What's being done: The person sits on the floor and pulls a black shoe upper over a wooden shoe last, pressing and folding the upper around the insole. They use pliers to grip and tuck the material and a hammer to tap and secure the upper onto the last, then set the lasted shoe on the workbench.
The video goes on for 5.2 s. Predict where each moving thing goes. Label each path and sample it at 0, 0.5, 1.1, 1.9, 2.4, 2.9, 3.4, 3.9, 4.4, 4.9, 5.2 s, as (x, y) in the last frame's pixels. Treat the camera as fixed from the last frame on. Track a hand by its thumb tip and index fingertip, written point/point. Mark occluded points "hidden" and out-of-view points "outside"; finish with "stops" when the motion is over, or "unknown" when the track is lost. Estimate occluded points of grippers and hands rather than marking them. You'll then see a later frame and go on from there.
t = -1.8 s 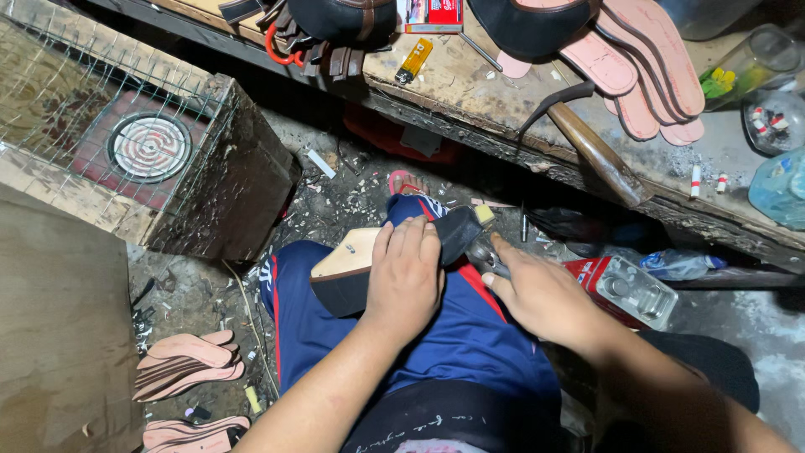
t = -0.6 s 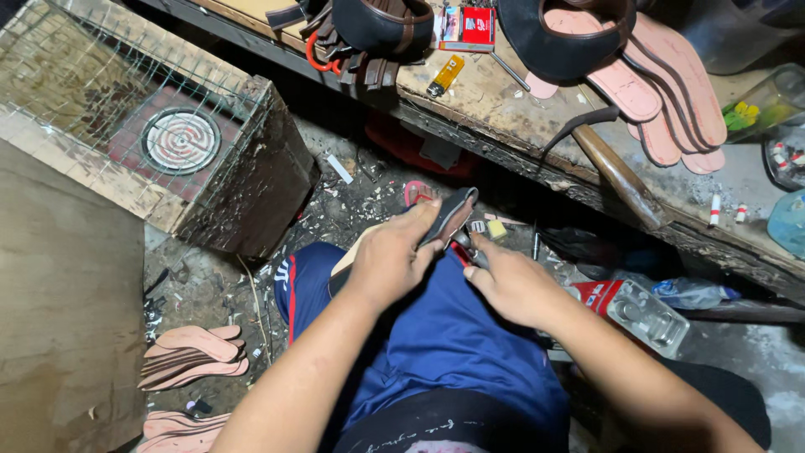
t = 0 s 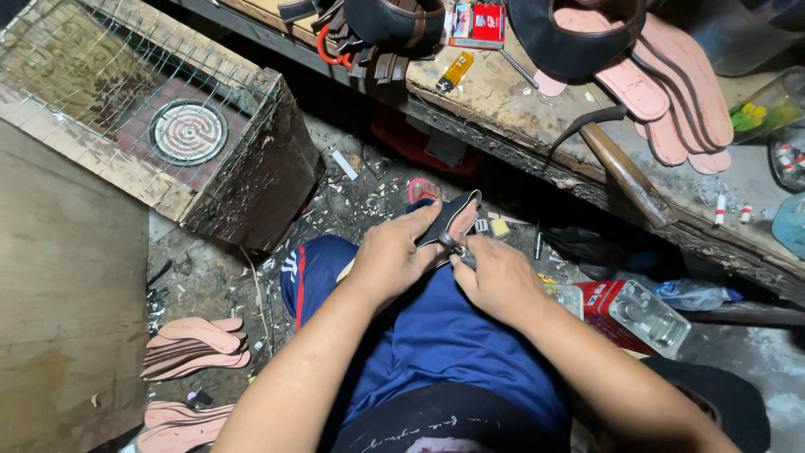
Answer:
wooden shoe last with black upper: (413, 244) (417, 249) (408, 261) (411, 242) (406, 237) (409, 233) (414, 234) (428, 215) (429, 226) (423, 213) (432, 219)
metal pliers: (467, 258) (462, 264) (479, 268) (469, 257) (475, 249) (473, 249) (488, 244) (482, 239) (500, 240) (489, 232) (502, 242)
left hand: (439, 248)/(439, 203) (440, 246)/(442, 209) (446, 263)/(440, 221) (447, 235)/(442, 209) (441, 234)/(435, 203) (454, 225)/(455, 198) (456, 231)/(455, 198) (470, 207)/(476, 182) (476, 231)/(476, 190) (464, 205)/(474, 171) (479, 201)/(497, 179)
right hand: (453, 263)/(463, 244) (462, 285)/(475, 269) (485, 286)/(488, 265) (464, 275)/(475, 257) (455, 247)/(464, 235) (467, 273)/(477, 249) (474, 248)/(485, 238) (475, 264)/(492, 242) (501, 259)/(506, 233) (478, 254)/(491, 232) (494, 260)/(492, 247)

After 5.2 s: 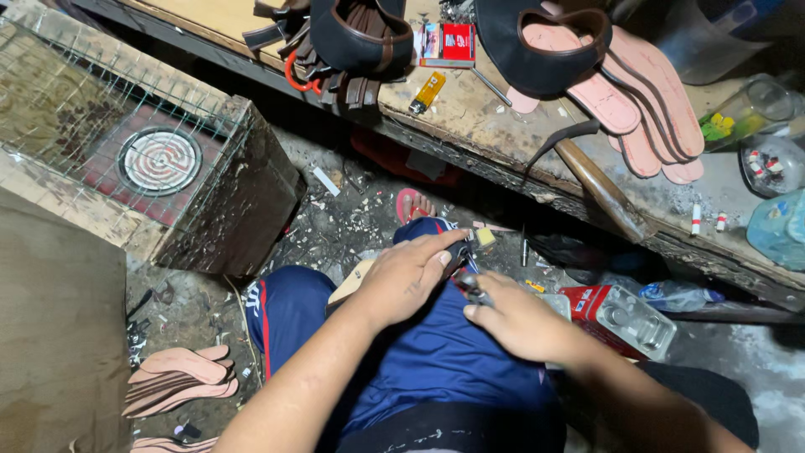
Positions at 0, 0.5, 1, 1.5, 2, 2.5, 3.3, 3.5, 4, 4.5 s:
wooden shoe last with black upper: (398, 277) (407, 274) (400, 252) (398, 282) (386, 274) (406, 294) (408, 290) (404, 279) (413, 271) (437, 273)
metal pliers: (475, 289) (485, 301) (474, 260) (467, 275) (457, 271) (490, 285) (478, 284) (466, 271) (477, 264) (499, 273)
left hand: (445, 256)/(464, 231) (454, 264)/(472, 238) (438, 243)/(446, 212) (440, 268)/(454, 232) (429, 261)/(441, 226) (465, 281)/(451, 266) (464, 275)/(453, 258) (457, 256)/(446, 248) (467, 249)/(449, 248) (490, 265)/(481, 243)
right hand: (468, 311)/(466, 294) (491, 294)/(466, 289) (450, 264)/(453, 273) (480, 286)/(477, 261) (443, 276)/(456, 264) (496, 306)/(504, 288) (476, 295)/(485, 283) (462, 282)/(470, 267) (474, 278)/(480, 264) (498, 286)/(506, 277)

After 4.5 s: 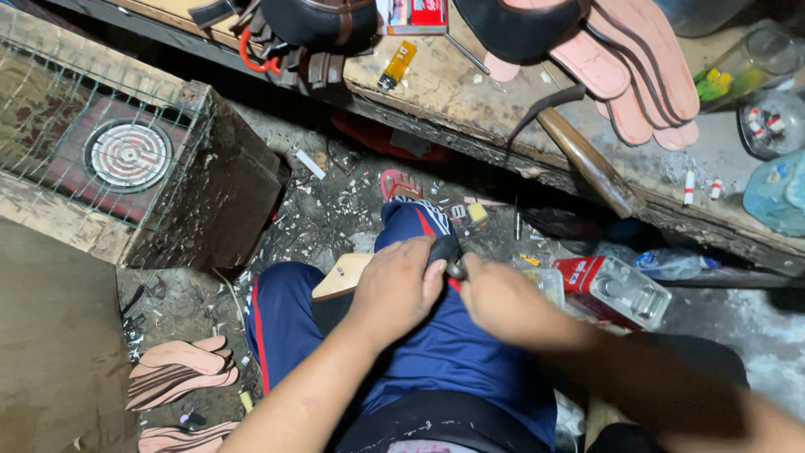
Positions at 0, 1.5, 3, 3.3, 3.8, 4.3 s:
wooden shoe last with black upper: (384, 279) (340, 281) (348, 278) (344, 280) (350, 276) (354, 268)
metal pliers: (458, 272) (423, 275) (413, 277) (433, 364) stops
wooden-handled hammer: (577, 150) (577, 150) (577, 150) (577, 150) (572, 149) (485, 267)
left hand: (440, 268)/(433, 243) (392, 272)/(390, 243) (389, 262)/(393, 243) (389, 272)/(383, 247) (394, 272)/(398, 246) (397, 262)/(398, 244)
right hand: (460, 284)/(468, 273) (428, 293)/(434, 280) (393, 309)/(408, 299) (435, 330)/(451, 296) (554, 188)/(581, 165) (470, 283)/(469, 253)

